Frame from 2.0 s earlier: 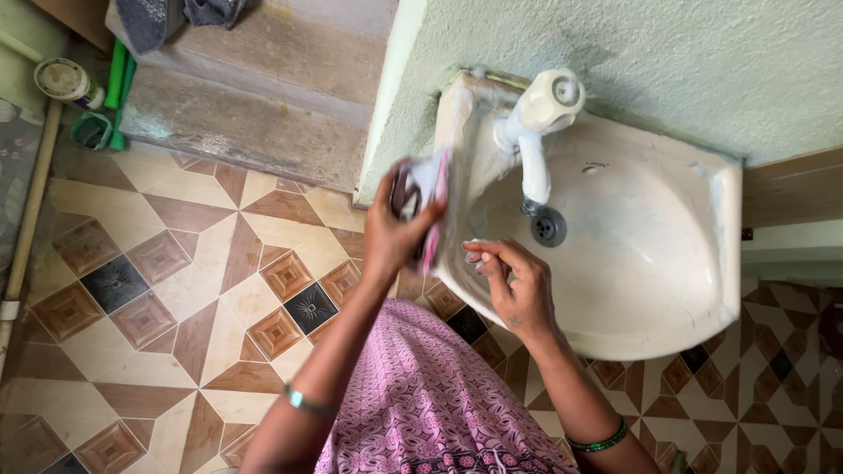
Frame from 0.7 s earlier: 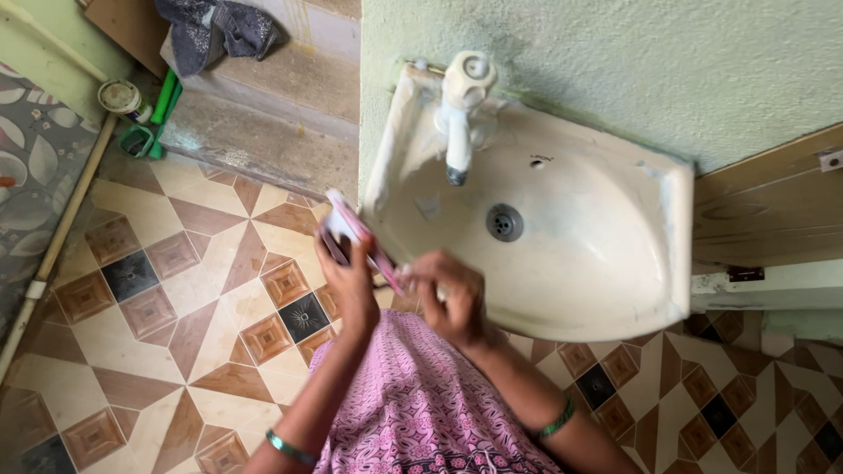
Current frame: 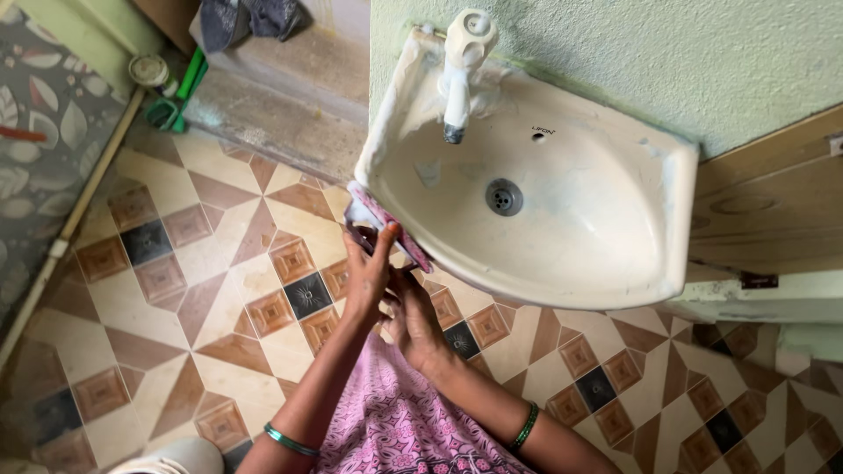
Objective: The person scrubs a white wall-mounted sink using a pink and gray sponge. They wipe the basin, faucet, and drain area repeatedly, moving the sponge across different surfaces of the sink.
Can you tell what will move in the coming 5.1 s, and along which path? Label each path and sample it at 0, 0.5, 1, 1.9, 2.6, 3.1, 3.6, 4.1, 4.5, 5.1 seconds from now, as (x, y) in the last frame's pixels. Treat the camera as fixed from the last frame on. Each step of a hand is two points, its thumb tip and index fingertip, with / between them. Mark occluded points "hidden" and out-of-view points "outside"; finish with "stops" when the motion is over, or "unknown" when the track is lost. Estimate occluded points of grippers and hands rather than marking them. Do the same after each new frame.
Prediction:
pink and gray scrub sponge: (385, 229) (364, 198) (361, 155) (383, 89) (384, 81) (377, 90) (380, 90) (368, 114) (375, 105) (357, 151)
left hand: (388, 230)/(359, 225) (361, 201)/(344, 194) (380, 157)/(341, 105) (392, 80)/(375, 59) (390, 63)/(385, 59) (382, 73)/(382, 70) (388, 88)/(379, 51) (378, 108)/(369, 82) (386, 87)/(377, 95) (360, 120)/(363, 136)
right hand: (395, 273)/(377, 270) (362, 242)/(356, 230) (389, 225)/(388, 206) (346, 177)/(339, 168) (355, 160)/(354, 147) (353, 151)/(354, 144) (353, 151)/(354, 145) (356, 154)/(356, 148) stops

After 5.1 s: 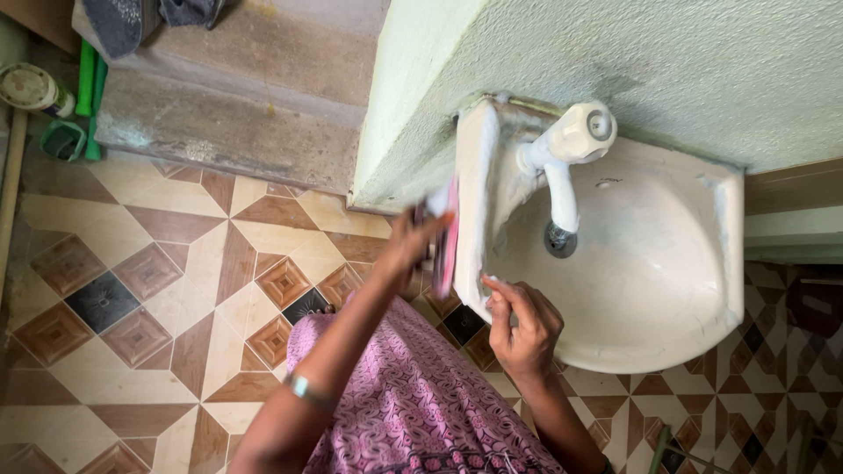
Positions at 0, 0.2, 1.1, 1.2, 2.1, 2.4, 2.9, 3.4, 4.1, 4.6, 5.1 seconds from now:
pink and gray scrub sponge: (440, 237) (459, 250) (453, 188) (451, 230) (468, 202) (461, 221) (450, 240) (446, 221) (425, 286) (459, 302) (461, 289)
left hand: (450, 214)/(428, 207) (479, 241)/(446, 212) (473, 173)/(446, 164) (468, 212)/(445, 196) (490, 196)/(458, 182) (483, 206)/(454, 192) (466, 220)/(441, 201) (458, 202)/(438, 199) (413, 283)/(395, 267) (448, 336)/(429, 296) (408, 359)/(411, 331)
right hand: (498, 289)/(490, 279) (498, 288)/(492, 280) (502, 289)/(493, 279) (501, 288)/(493, 278) (504, 292)/(496, 283) (497, 291)/(490, 285) (499, 292)/(489, 281) (503, 320)/(497, 318) (453, 351)/(427, 329) (483, 331)/(463, 313) (486, 314)/(455, 287)

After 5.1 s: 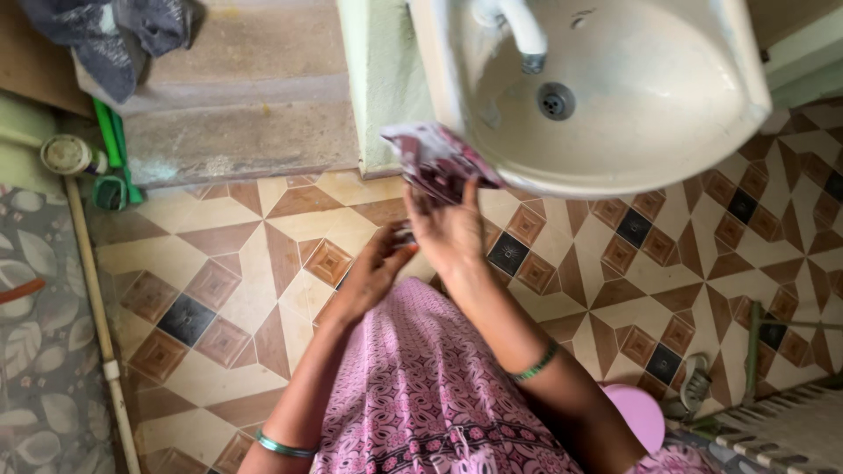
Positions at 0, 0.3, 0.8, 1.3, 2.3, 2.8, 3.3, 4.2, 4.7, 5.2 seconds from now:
pink and gray scrub sponge: (439, 158) (494, 212) (462, 200) (463, 202) (463, 206) (452, 196) (486, 213) (587, 223) (582, 220) (549, 231)
left hand: (412, 249)/(412, 227) (370, 244)/(367, 217) (439, 194)/(442, 158) (437, 211)/(427, 180) (409, 216)/(393, 180) (396, 237)/(374, 204) (432, 244)/(429, 224) (456, 266)/(437, 231) (443, 247)/(424, 212) (432, 227)/(418, 194)
right hand: (471, 173)/(435, 161) (523, 213)/(511, 205) (487, 207)/(463, 199) (495, 200)/(469, 193) (490, 196)/(473, 197) (469, 184)/(446, 184) (500, 197)/(483, 199) (592, 200)/(570, 203) (575, 205)/(563, 204) (558, 206)/(537, 211)

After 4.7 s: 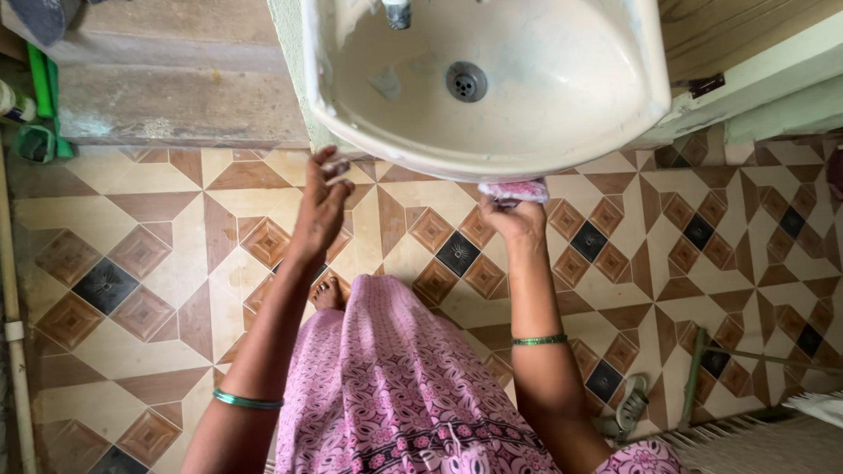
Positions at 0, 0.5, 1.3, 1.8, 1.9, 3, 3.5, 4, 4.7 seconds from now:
pink and gray scrub sponge: (514, 192) (469, 191) (432, 175) (520, 175) (500, 175) (519, 167) (413, 149) (414, 156) (485, 167)
left hand: (346, 184)/(333, 148) (338, 162)/(331, 130) (308, 115)/(299, 97) (224, 115)/(208, 95) (238, 107)/(224, 85) (337, 97)/(331, 84) (348, 107)/(333, 87) (348, 109)/(330, 83) (419, 120)/(412, 110)
right hand: (508, 176)/(496, 174) (479, 165)/(458, 168) (443, 158)/(426, 162) (529, 174)/(512, 163) (502, 172)/(487, 163) (529, 165)/(510, 149) (436, 135)/(390, 132) (438, 162)/(416, 150) (513, 171)/(492, 156)

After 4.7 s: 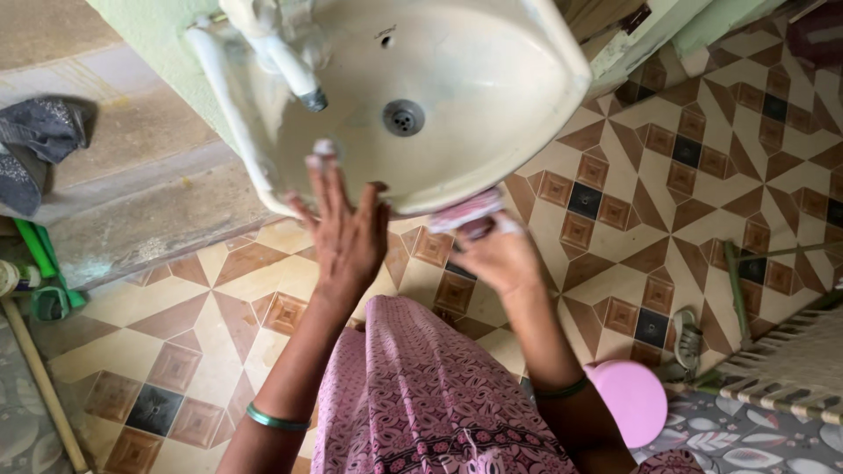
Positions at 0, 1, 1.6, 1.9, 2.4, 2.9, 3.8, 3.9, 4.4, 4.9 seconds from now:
pink and gray scrub sponge: (466, 213) (500, 193) (529, 176) (556, 143) (586, 113) (597, 68) outside (568, 3) outside outside
left hand: (389, 203)/(380, 194) (426, 176)/(417, 165) (418, 171)/(411, 154) (419, 166)/(411, 152) (418, 164)/(414, 155) (424, 167)/(416, 157) (549, 134)/(518, 122) (560, 127)/(524, 114) (562, 98)/(536, 104) (561, 84)/(540, 97)
right hand: (493, 209)/(468, 200) (490, 191)/(532, 172) (541, 173)/(558, 155) (595, 117)/(563, 111) (613, 80)/(561, 75) (625, 54)/(593, 57) outside outside outside outside

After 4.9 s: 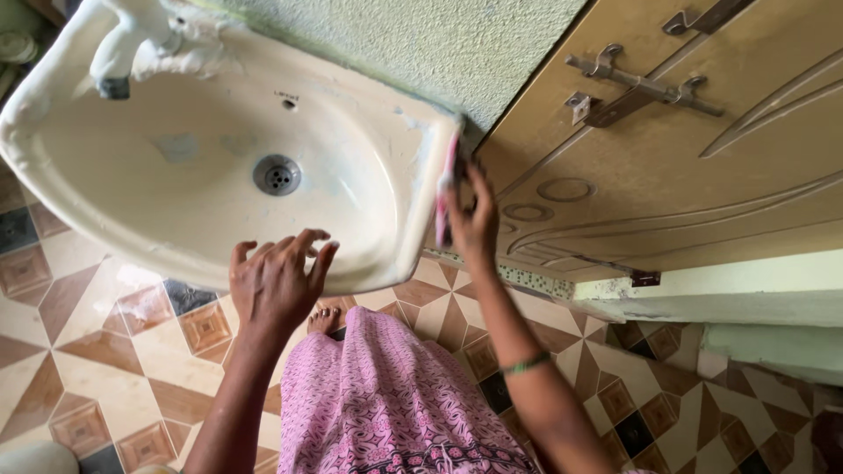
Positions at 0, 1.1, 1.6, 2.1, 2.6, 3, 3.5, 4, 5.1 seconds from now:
pink and gray scrub sponge: (449, 188) (436, 208) (417, 223) (412, 220) (428, 218) (434, 187) (430, 218) (422, 242) (350, 144)
left hand: (333, 246)/(322, 242) (263, 222)/(251, 207) (221, 199)/(215, 193) (219, 199)/(212, 191) (237, 218)/(232, 208) (322, 252)/(313, 237) (323, 245)/(308, 237) (314, 239)/(307, 237) (335, 267)/(323, 263)
right hand: (443, 186)/(465, 160) (417, 222)/(430, 186) (400, 249)/(409, 209) (389, 243)/(402, 204) (408, 227)/(429, 193) (430, 184)/(449, 157) (426, 222)/(446, 196) (400, 257)/(426, 217) (342, 190)/(330, 156)

